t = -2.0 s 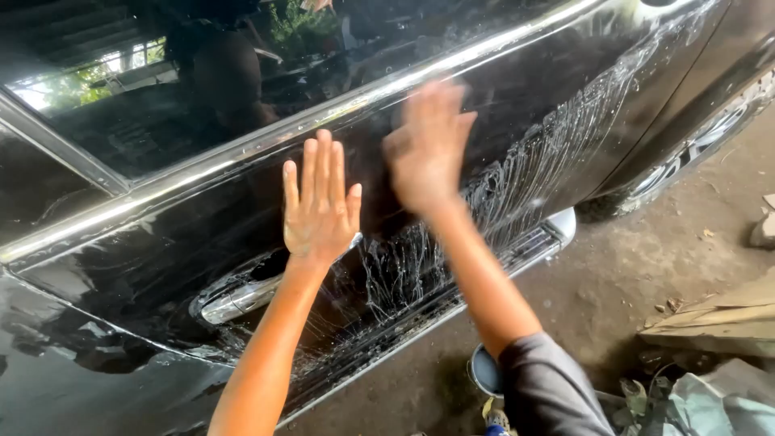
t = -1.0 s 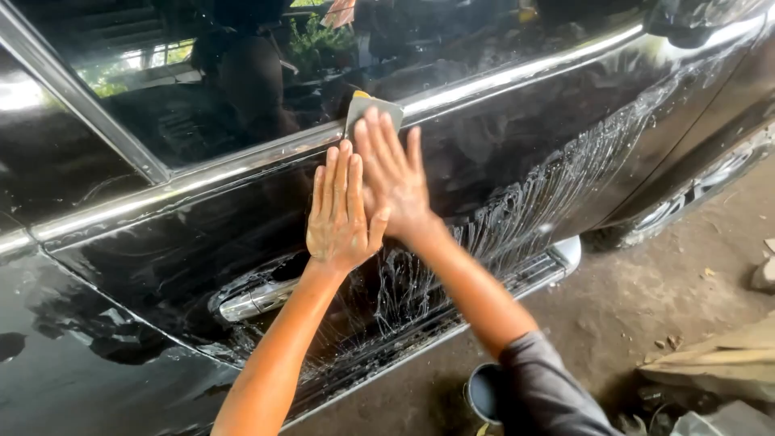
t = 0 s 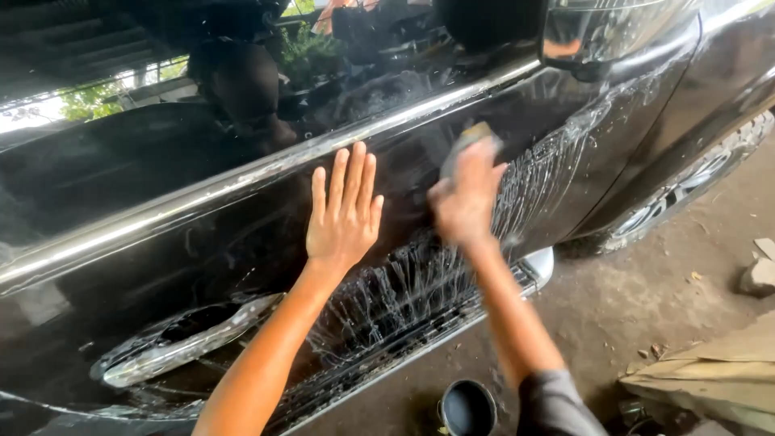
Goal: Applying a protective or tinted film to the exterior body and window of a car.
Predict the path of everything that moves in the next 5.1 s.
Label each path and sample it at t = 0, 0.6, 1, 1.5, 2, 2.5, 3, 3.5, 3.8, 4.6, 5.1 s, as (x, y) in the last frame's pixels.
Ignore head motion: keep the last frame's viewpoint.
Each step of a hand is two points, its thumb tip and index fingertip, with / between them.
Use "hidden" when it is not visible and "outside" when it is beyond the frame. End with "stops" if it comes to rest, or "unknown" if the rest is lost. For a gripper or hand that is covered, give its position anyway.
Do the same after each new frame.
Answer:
grey sandpaper sheet with yellow backing: (469, 151) (589, 88) (628, 85) (599, 74) (606, 67) (553, 82) outside (632, 28) (658, 34) (605, 70) (584, 85)
left hand: (381, 196)/(369, 152) (394, 199)/(371, 157) (391, 201)/(370, 156) (389, 200)/(366, 155) (389, 180)/(353, 141) (411, 154)/(375, 125) (410, 153)/(383, 120) (404, 152)/(375, 120) (409, 156)/(381, 122) (406, 166)/(379, 131) (405, 166)/(380, 132)
right hand: (448, 184)/(471, 145) (548, 109)/(586, 82) (600, 97)/(639, 77) (577, 87)/(607, 67) (581, 84)/(623, 59) (534, 114)/(563, 67) (599, 36)/outside (591, 56)/(644, 18) (617, 54)/(671, 29) (559, 91)/(607, 64) (546, 100)/(595, 75)

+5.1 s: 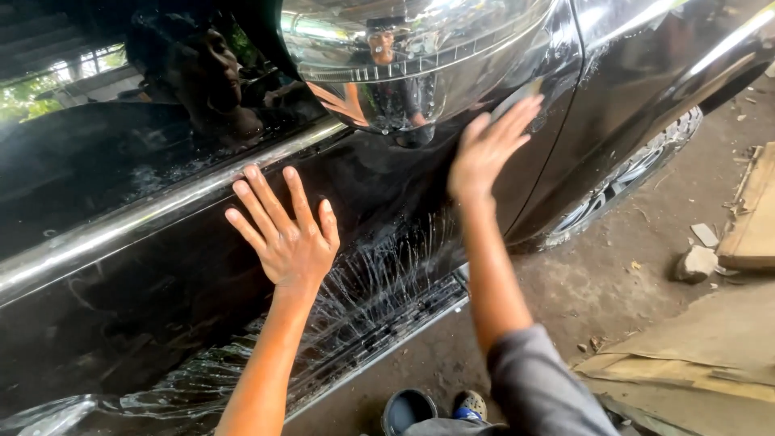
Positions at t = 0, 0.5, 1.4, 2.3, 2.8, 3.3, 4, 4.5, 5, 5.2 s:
grey sandpaper sheet with yellow backing: (517, 104) (412, 187) hidden (475, 107) (473, 113) (471, 119) (452, 193) (526, 121) (537, 110) (521, 175)
left hand: (321, 199)/(284, 166) (320, 199)/(284, 165) (314, 204)/(280, 172) (310, 209)/(275, 176) (306, 208)/(271, 175) (306, 212)/(272, 180) (291, 215)/(252, 184) (295, 229)/(258, 197) stops
right hand: (479, 119)/(528, 94) (382, 213)/(417, 180) (430, 158)/(419, 110) (423, 122)/(436, 92) (356, 164)/(370, 137) (443, 118)/(473, 81) (433, 187)/(468, 154) (496, 135)/(542, 103) (514, 119)/(560, 82) (505, 174)/(538, 147)

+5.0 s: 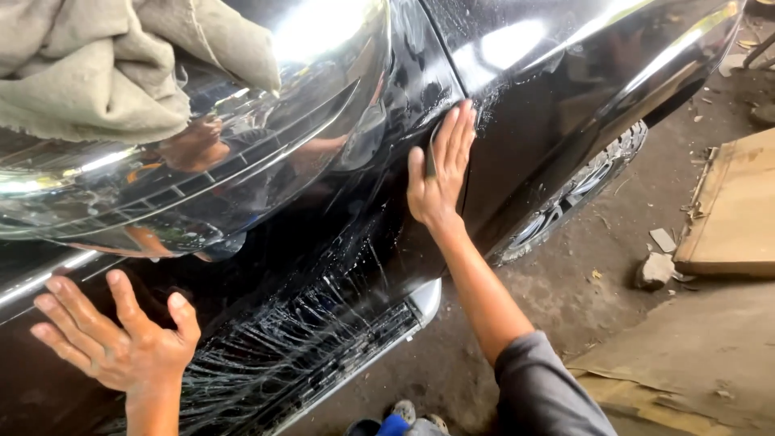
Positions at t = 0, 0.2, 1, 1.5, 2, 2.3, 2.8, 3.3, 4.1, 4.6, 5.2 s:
grey sandpaper sheet with yellow backing: (440, 148) (433, 212) (445, 192) (458, 133) (475, 217) (486, 220) (471, 134) (366, 212) (419, 160) (357, 189) (498, 160)
left hand: (170, 301)/(113, 269) (169, 298)/(107, 266) (199, 282)/(146, 269) (380, 262)/(368, 255) (481, 252)/(435, 225) (480, 225)/(459, 204) (480, 128)/(444, 138) (376, 188)/(332, 226) (431, 150)/(385, 181) (368, 165)/(313, 200) (516, 151)/(483, 161)
right hand: (418, 156)/(458, 120) (418, 210)/(446, 184) (425, 200)/(451, 168) (438, 145)/(466, 99) (485, 209)/(471, 217) (493, 208)/(475, 211) outside outside (495, 14)/outside (490, 9)/(490, 1) (491, 6)/outside

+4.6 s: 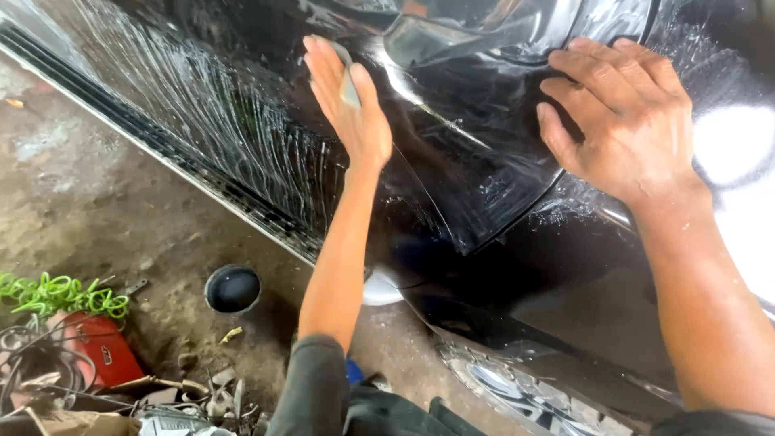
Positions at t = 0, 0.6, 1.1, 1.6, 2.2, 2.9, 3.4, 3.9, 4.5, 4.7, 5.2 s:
grey sandpaper sheet with yellow backing: (343, 75) (450, 234) (466, 201) (490, 195) (479, 237) (461, 239) (509, 199) (456, 251) (426, 131) (453, 235) (404, 165)
left hand: (360, 69)/(318, 39) (469, 254)/(442, 216) (493, 230)/(477, 181) (505, 238)/(511, 194) (495, 262)/(500, 227) (479, 265)/(477, 233) (525, 244)/(524, 195) (480, 272)/(476, 237) (460, 165)/(427, 111) (479, 255)/(455, 210) (425, 182)/(388, 144)
right hand: (549, 96)/(556, 89) (555, 97)/(566, 88) (548, 106)/(557, 94) (546, 107)/(553, 97) (548, 107)/(553, 101) (548, 109)/(553, 104) (553, 110)/(557, 106) (557, 102)/(563, 99) (554, 109)/(556, 108) (556, 103)/(556, 103) (562, 109)/(558, 110)

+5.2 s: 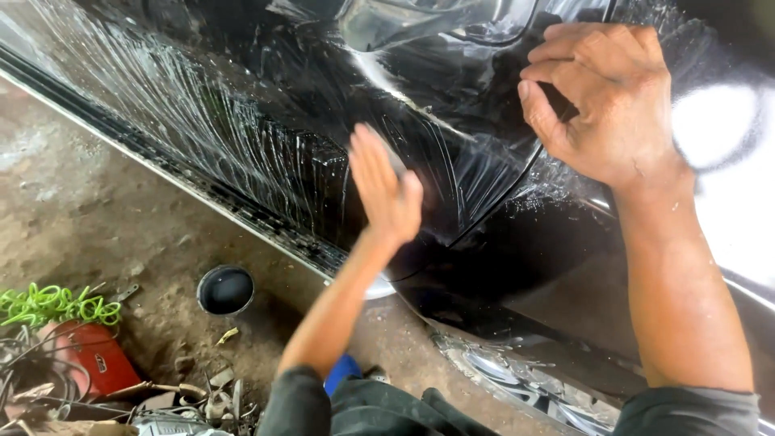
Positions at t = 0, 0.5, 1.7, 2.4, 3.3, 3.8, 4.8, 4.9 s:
grey sandpaper sheet with yellow backing: (386, 157) (372, 134) (456, 156) (465, 196) (423, 223) (426, 221) (401, 228) (401, 207)
left hand: (409, 174)/(369, 136) (411, 146)/(365, 103) (484, 207)/(480, 159) (477, 240)/(485, 210) (442, 252)/(445, 225) (434, 251)/(445, 226) (412, 264)/(417, 234) (409, 239)/(418, 212)
right hand: (544, 92)/(540, 93) (539, 92)/(545, 96) (540, 96)/(541, 97) (540, 98)/(539, 98) (558, 102)/(560, 96) (635, 144)/(628, 132) (641, 148)/(635, 130) (642, 151)/(635, 133)

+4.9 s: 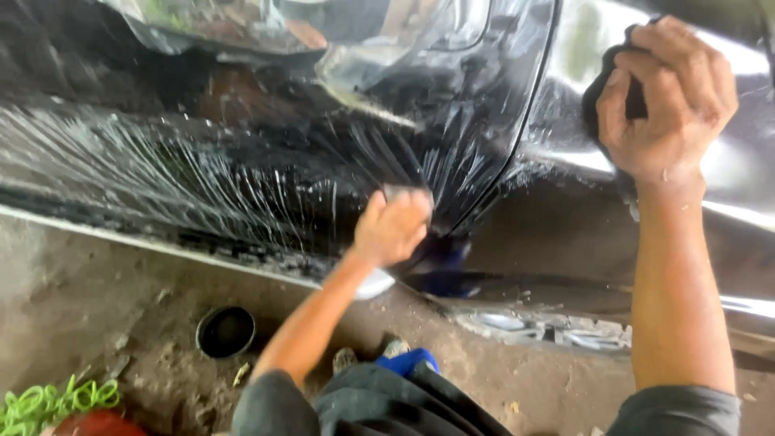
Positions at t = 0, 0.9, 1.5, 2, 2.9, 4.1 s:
grey sandpaper sheet with yellow backing: (407, 200) (396, 136) (375, 151) (391, 239) (413, 163) (408, 158)
left hand: (424, 228)/(425, 199) (441, 218)/(429, 184) (314, 161)/(306, 131) (256, 133)/(254, 97) (248, 133)/(243, 92) (247, 128)/(238, 85)
right hand: (636, 79)/(628, 65) (615, 90)/(610, 78) (371, 170)/(388, 177) (388, 248)/(389, 257) (382, 184)/(416, 176) (380, 179)/(414, 169)

